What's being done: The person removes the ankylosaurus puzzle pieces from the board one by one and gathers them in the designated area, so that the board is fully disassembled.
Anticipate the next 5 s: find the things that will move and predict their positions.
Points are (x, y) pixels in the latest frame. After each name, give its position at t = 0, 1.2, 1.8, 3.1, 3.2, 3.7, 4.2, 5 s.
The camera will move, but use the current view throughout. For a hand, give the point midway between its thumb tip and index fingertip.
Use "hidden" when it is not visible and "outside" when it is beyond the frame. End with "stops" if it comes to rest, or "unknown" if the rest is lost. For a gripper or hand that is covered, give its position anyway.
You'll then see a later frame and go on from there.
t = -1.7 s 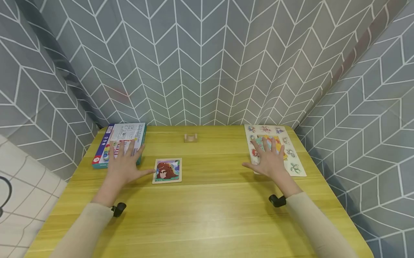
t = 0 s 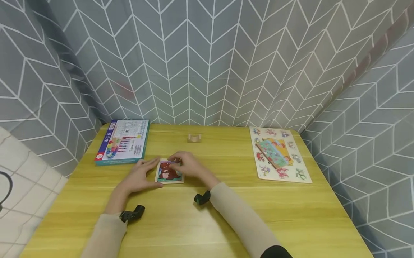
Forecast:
pink and brown corner puzzle piece: (164, 163) (164, 164) (164, 164) (165, 161) (168, 157) (191, 156) stops
right hand: (166, 163) (161, 164) (162, 164) (162, 160) (167, 158) (189, 155) stops

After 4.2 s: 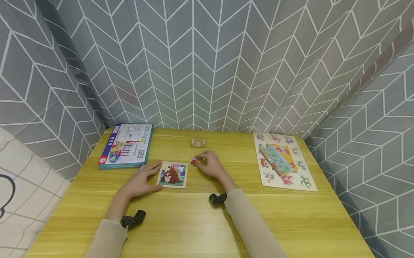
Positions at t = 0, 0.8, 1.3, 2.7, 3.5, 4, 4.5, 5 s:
right hand: (193, 161) (193, 161) (174, 166) (169, 168) (169, 168) (170, 167) (171, 168) (174, 165)

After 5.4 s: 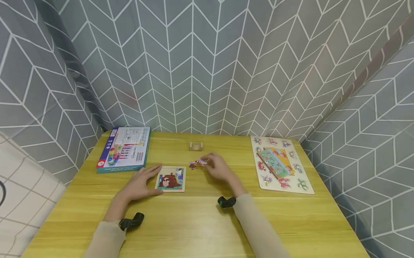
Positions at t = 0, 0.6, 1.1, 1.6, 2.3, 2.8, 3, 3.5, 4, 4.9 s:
pale blue and green corner puzzle piece: (180, 171) (180, 171) (180, 171) (180, 171) (179, 172) (179, 171) (179, 172) (180, 170) (205, 163) (215, 167)
right hand: (200, 163) (204, 166) (202, 164) (179, 167) (173, 175) (176, 172) (177, 171) (179, 168) (204, 162) (213, 167)

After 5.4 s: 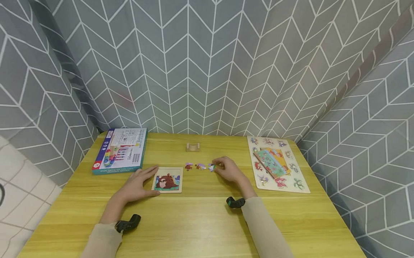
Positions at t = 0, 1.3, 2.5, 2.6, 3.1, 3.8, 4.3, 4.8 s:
blue and brown dinosaur-face puzzle piece: (160, 180) (160, 180) (161, 179) (161, 179) (161, 180) (165, 174) (189, 170) (188, 176)
right hand: (211, 166) (160, 177) (159, 180) (159, 180) (158, 181) (164, 174) (188, 171) (188, 177)

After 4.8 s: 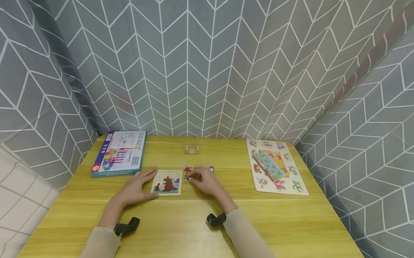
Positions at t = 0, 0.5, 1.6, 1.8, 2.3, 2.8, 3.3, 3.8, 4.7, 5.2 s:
brown cross-shaped puzzle piece: (168, 181) (168, 181) (168, 181) (167, 182) (167, 180) (166, 181) (167, 181) (169, 178) (177, 174) (199, 175)
right hand: (187, 179) (186, 180) (166, 178) (165, 178) (164, 181) (164, 181) (165, 180) (163, 181) (175, 173) (198, 175)

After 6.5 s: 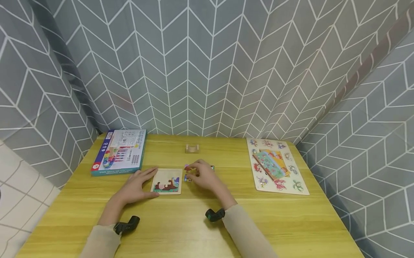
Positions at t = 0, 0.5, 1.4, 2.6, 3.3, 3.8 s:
blue and purple edge puzzle piece: (175, 181) (175, 181) (176, 180) (175, 180) (211, 174) (211, 178)
right hand: (185, 173) (171, 177) (172, 181) (172, 182) (209, 176) (210, 179)

